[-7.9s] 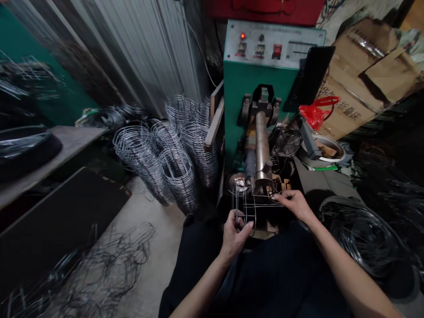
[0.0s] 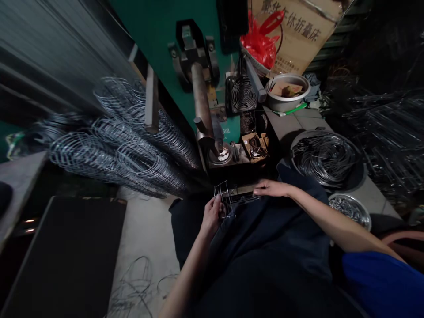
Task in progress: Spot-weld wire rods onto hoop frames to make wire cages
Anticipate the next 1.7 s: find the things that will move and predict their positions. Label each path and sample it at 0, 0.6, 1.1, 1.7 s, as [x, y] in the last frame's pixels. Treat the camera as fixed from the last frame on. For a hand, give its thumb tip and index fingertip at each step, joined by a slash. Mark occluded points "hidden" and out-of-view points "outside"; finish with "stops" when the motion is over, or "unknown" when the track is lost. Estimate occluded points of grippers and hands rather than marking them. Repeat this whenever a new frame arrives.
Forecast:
wire cage frame: [227, 200] [221, 191] [214, 173] [216, 170]
left hand: [220, 195]/[225, 197] [218, 197]/[211, 187] [209, 179]/[201, 169] [208, 171]/[203, 163]

